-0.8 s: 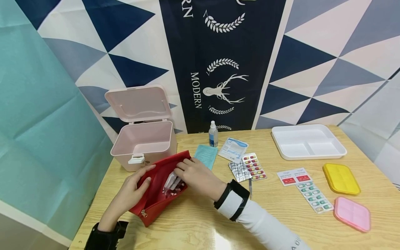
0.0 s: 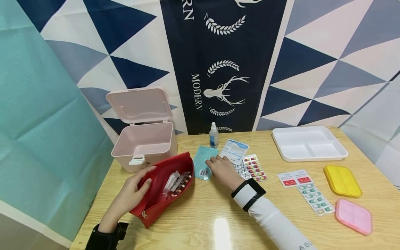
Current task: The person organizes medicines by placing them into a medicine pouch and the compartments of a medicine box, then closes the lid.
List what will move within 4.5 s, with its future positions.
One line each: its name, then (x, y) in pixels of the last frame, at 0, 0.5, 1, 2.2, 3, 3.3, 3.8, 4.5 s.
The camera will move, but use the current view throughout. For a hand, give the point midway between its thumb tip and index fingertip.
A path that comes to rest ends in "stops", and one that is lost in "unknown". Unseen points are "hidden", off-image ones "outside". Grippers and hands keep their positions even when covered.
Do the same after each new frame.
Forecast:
teal sachet: (204, 162) (203, 162) (203, 160) (203, 163) (207, 163) (204, 165) (183, 176) (166, 187)
right hand: (217, 167) (217, 166) (211, 164) (215, 163) (221, 151) (219, 152) (198, 163) (180, 176)

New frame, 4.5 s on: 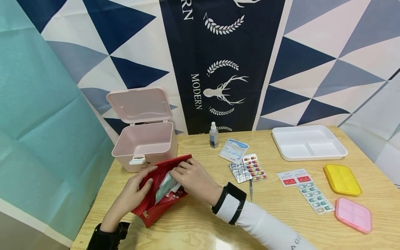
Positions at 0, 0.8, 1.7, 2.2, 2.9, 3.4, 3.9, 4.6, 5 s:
silver foil blister pack: (240, 172) (240, 172) (240, 172) (240, 172) (235, 169) (232, 167) (232, 167) (232, 162) (221, 162)
right hand: (180, 175) (180, 182) (178, 178) (187, 173) (228, 164) (242, 172) (242, 171) (246, 170) (238, 166)

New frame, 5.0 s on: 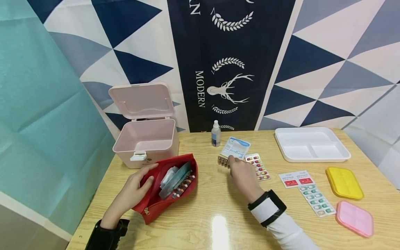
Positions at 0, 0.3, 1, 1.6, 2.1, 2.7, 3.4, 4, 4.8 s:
silver foil blister pack: (224, 161) (213, 161) (179, 183) (175, 188) (176, 191) (176, 190) (180, 185) stops
blister pack of red and yellow capsules: (258, 167) (258, 167) (258, 167) (258, 167) (258, 167) (258, 167) (258, 167) (256, 158) (252, 162)
right hand: (240, 166) (229, 163) (194, 177) (187, 185) (188, 192) (188, 186) (204, 172) (248, 165) (262, 167)

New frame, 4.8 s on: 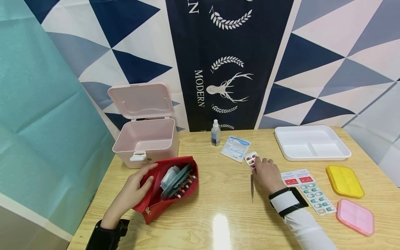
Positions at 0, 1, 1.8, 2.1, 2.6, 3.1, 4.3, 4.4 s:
blister pack of red and yellow capsules: (252, 161) (253, 158) (213, 167) (196, 175) (178, 190) stops
right hand: (262, 166) (264, 164) (227, 169) (211, 176) (187, 189) (187, 184) (184, 181) (183, 182)

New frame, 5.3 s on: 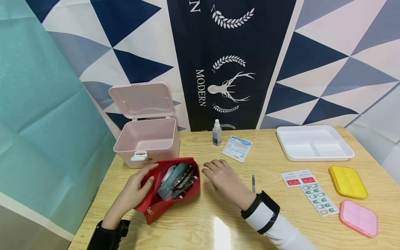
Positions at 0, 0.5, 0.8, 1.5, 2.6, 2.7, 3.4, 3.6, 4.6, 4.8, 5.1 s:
metal tweezers: (254, 185) (254, 185) (254, 185) (250, 191) (231, 185) (225, 185) (178, 192) hidden hidden hidden hidden
right hand: (213, 174) (244, 176) (255, 182) (258, 189) (243, 183) (237, 182) (192, 186) (184, 188) (184, 188) (189, 184) (203, 173)

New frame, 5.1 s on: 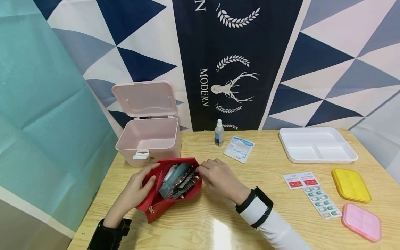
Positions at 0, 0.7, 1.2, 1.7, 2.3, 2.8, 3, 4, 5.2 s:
white and blue dressing packet: (239, 149) (239, 149) (238, 148) (236, 149) (234, 149) (236, 146) (234, 144) (216, 147) (174, 180)
right hand: (205, 173) (241, 160) (249, 156) (244, 156) (243, 158) (249, 150) (251, 147) (234, 144) (185, 174)

